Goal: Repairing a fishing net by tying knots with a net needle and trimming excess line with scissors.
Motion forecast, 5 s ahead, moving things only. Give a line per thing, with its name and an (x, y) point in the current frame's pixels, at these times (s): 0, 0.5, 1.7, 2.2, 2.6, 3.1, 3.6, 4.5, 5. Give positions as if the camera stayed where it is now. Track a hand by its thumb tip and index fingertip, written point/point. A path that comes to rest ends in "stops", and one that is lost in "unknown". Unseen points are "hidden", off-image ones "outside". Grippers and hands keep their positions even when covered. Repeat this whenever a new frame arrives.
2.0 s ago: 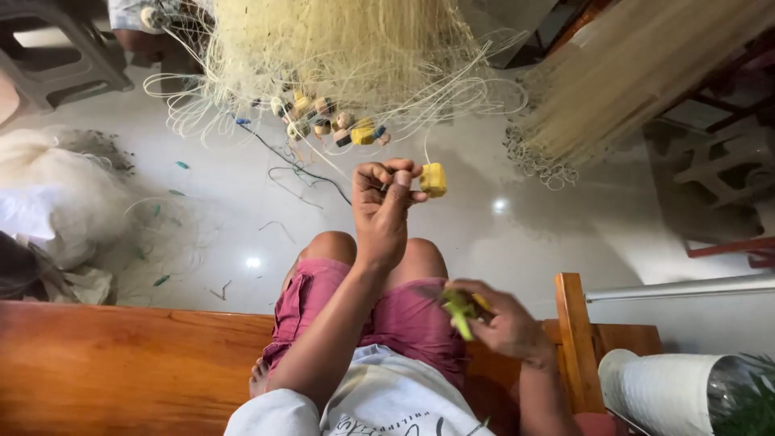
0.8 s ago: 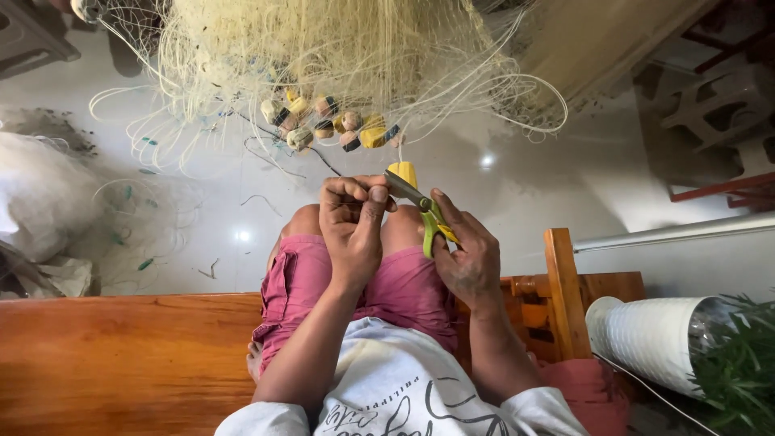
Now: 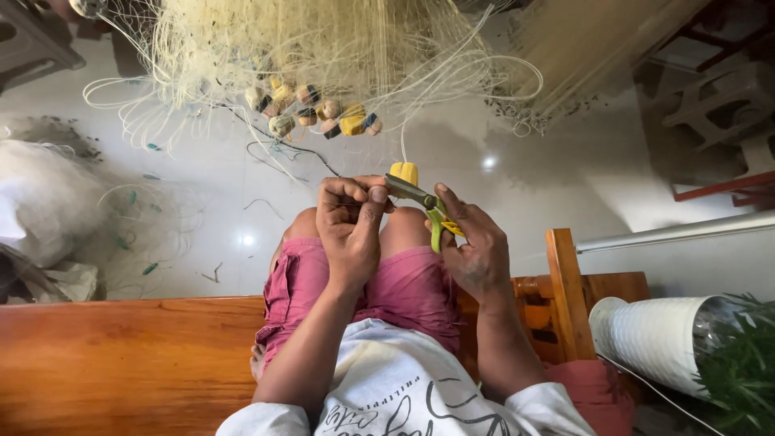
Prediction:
green-handled scissors: (430, 203) (451, 192) (446, 187) (447, 210) (389, 320) stops
yellow net needle: (452, 226) (472, 218) (464, 212) (468, 225) (481, 235) (499, 249) (522, 157) (627, 163) (648, 160)
yellow float on fishing net line: (404, 174) (407, 171) (418, 170) (411, 152) (459, 146) (484, 161) (487, 168) (401, 174) (376, 169)
left hand: (380, 190)/(361, 199) (378, 175)/(346, 181) (407, 179)/(371, 198) (401, 164)/(381, 177) (448, 166)/(439, 161) (482, 179)/(458, 177) (507, 201)/(464, 204) (385, 178)/(345, 191) (357, 170)/(319, 188)
right hand: (428, 225)/(439, 187) (443, 211)/(463, 174) (442, 207)/(457, 169) (446, 232)/(452, 199) (405, 327)/(390, 307) (517, 230)/(505, 230) (546, 154)/(534, 150) (672, 173)/(637, 141) (663, 174)/(643, 154)

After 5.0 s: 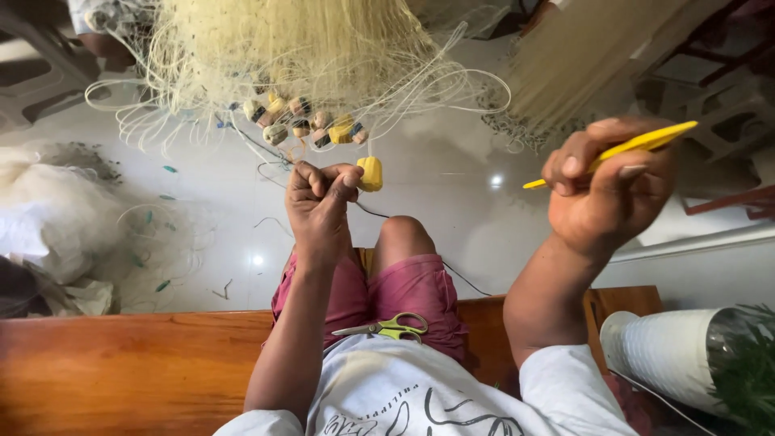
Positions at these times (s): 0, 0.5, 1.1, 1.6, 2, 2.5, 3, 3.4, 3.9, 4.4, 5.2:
yellow net needle: (612, 153) (629, 156) (382, 175) (405, 170) (412, 164) (400, 171) (390, 167) (386, 168) (391, 172) (389, 169) (416, 150)
left hand: (352, 175)/(316, 192) (344, 181)/(309, 197) (367, 182)/(330, 207) (355, 175)/(322, 197) (357, 171)/(323, 193) (338, 177)/(328, 196) (350, 186)/(330, 195) (349, 179)/(329, 194) (350, 180)/(330, 195) (348, 183)/(326, 204) (348, 191)/(319, 208)
right hand: (623, 163)/(609, 149) (648, 158)/(623, 135) (363, 199)/(357, 164) (383, 170)/(377, 165) (385, 168)/(379, 154) (370, 173)/(366, 171) (359, 171)/(361, 171) (358, 169)/(356, 171) (363, 172)/(359, 174) (361, 189)/(359, 165) (379, 159)/(390, 137)

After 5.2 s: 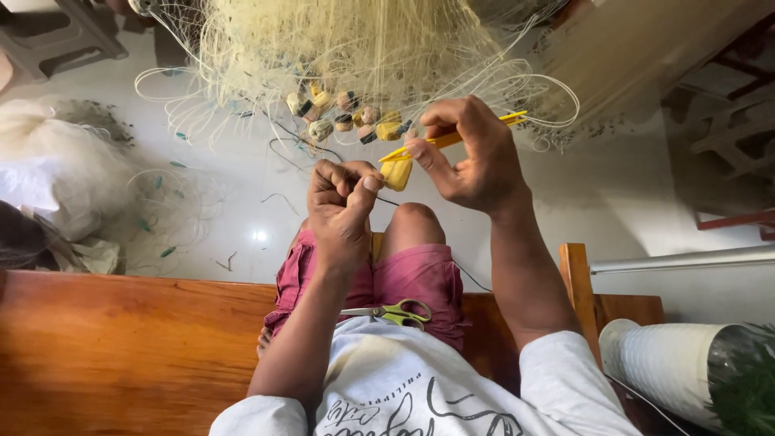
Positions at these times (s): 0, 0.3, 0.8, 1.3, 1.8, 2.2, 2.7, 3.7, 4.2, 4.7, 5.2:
yellow net needle: (451, 138) (397, 157) (378, 254) (409, 158) (395, 157) (501, 192) (431, 198) (616, 230) (420, 154) (403, 162) (532, 182)
yellow float on fishing net line: (396, 172) (397, 162) (399, 147) (396, 147) (395, 152) (395, 156) (399, 151) (397, 159) (401, 165) (407, 160) (413, 154)
left hand: (374, 175)/(343, 191) (389, 175)/(358, 189) (382, 145)/(351, 165) (388, 153)/(354, 175) (393, 165)/(363, 187) (388, 160)/(360, 184) (389, 156)/(355, 177) (361, 187)/(354, 174) (361, 178)/(356, 176) (357, 171)/(373, 168) (381, 187)/(371, 172)
right hand: (411, 144)/(424, 122) (381, 167)/(373, 147) (387, 268)/(378, 264) (423, 165)/(416, 153) (407, 169)/(396, 138) (501, 211)/(491, 183) (412, 200)/(405, 222) (672, 250)/(653, 214) (426, 154)/(432, 138) (398, 176)/(402, 129) (520, 187)/(515, 210)

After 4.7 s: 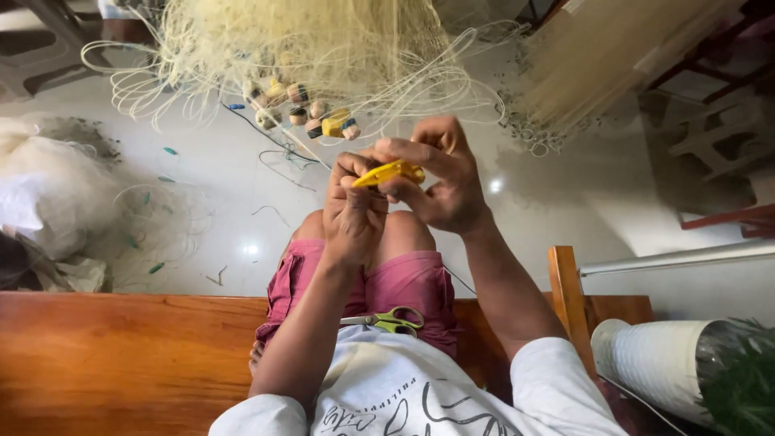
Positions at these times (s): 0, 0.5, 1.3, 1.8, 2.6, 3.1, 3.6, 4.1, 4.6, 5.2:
yellow net needle: (390, 173) (514, 189) (509, 242) (402, 169) (380, 213) (428, 229) (523, 236) (500, 187) (385, 132) (398, 121)
yellow float on fishing net line: (394, 170) (399, 164) (376, 153) (381, 166) (407, 162) (393, 169) (388, 165) (369, 159) (380, 160) (398, 173)
left hand: (345, 182)/(361, 179) (370, 198)/(360, 183) (379, 152)/(345, 178) (328, 172)/(330, 177) (321, 186)/(370, 184) (379, 184)/(352, 189) (375, 163)/(339, 179) (312, 161)/(298, 174) (341, 170)/(328, 174) (385, 175)/(373, 183)
right hand: (386, 186)/(388, 141) (503, 194)/(500, 216) (465, 246)/(455, 251) (417, 168)/(411, 150) (385, 238)/(387, 229) (415, 242)/(418, 248) (484, 234)/(471, 250) (466, 195)/(452, 186) (405, 137)/(399, 119) (385, 132)/(390, 100)

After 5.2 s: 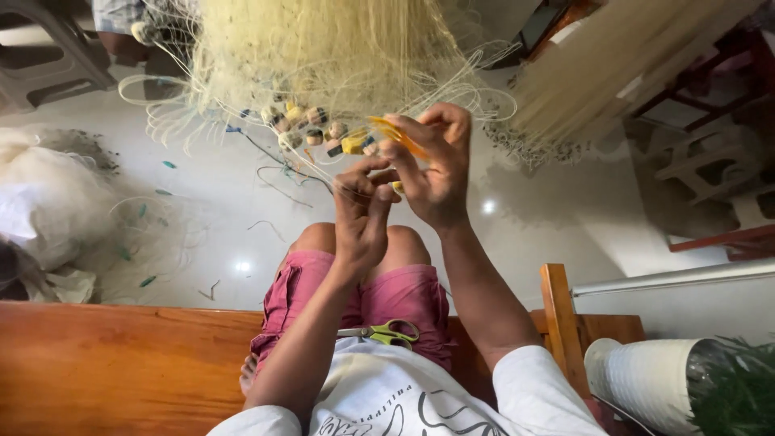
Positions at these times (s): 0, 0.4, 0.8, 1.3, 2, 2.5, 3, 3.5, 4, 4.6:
yellow net needle: (400, 137) (635, 267) (445, 256) (393, 166) (534, 216) (419, 281) (390, 306) (385, 318) (440, 322) (430, 142)
yellow float on fishing net line: (397, 185) (390, 175) (376, 172) (379, 179) (387, 176) (380, 184) (378, 192) (378, 201) (374, 184) (377, 169)
left hand: (385, 187)/(373, 194) (384, 185)/(365, 195) (351, 164)/(334, 177) (339, 175)/(336, 185) (353, 183)/(342, 189) (344, 195)/(333, 200) (341, 203)/(328, 209) (346, 206)/(322, 219) (384, 200)/(322, 211) (343, 147)/(322, 172)
right hand: (386, 147)/(393, 118) (702, 317)/(716, 274) (451, 259)/(441, 272) (407, 171)/(397, 161) (526, 209)/(500, 213) (408, 272)/(396, 263) (379, 293)/(367, 286) (367, 307)/(353, 300) (402, 325)/(385, 309) (406, 146)/(408, 133)

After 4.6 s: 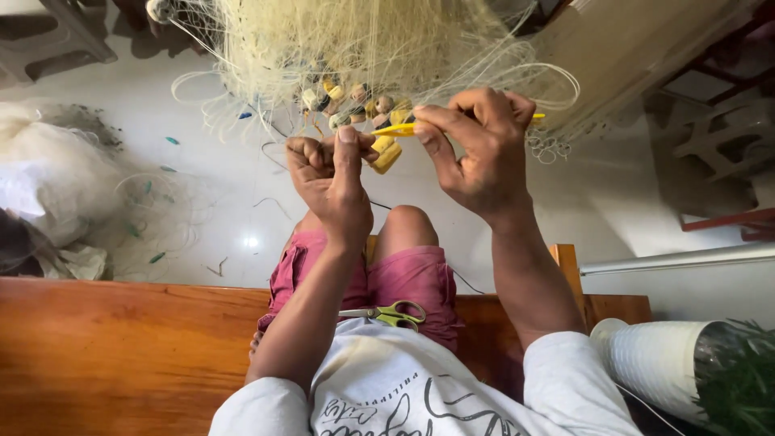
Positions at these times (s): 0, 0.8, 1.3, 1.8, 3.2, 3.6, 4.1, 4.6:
yellow net needle: (442, 125) (650, 171) (476, 217) (478, 254) (458, 155) (498, 171) (441, 250) (500, 208)
yellow float on fishing net line: (384, 154) (411, 145) (409, 155) (410, 160) (404, 152) (404, 160) (408, 154) (390, 142)
left hand: (347, 129)/(324, 157) (388, 127)/(366, 147) (388, 142)/(354, 160) (401, 150)/(359, 170) (385, 128)/(368, 150) (386, 144)/(357, 159) (407, 146)/(360, 158) (406, 155)/(359, 163)
right hand: (415, 129)/(418, 114) (656, 187)/(625, 162) (464, 223)/(464, 222) (444, 249)/(434, 243) (437, 164)/(444, 135) (483, 187)/(482, 171) (423, 248)/(408, 247) (459, 217)/(447, 206)

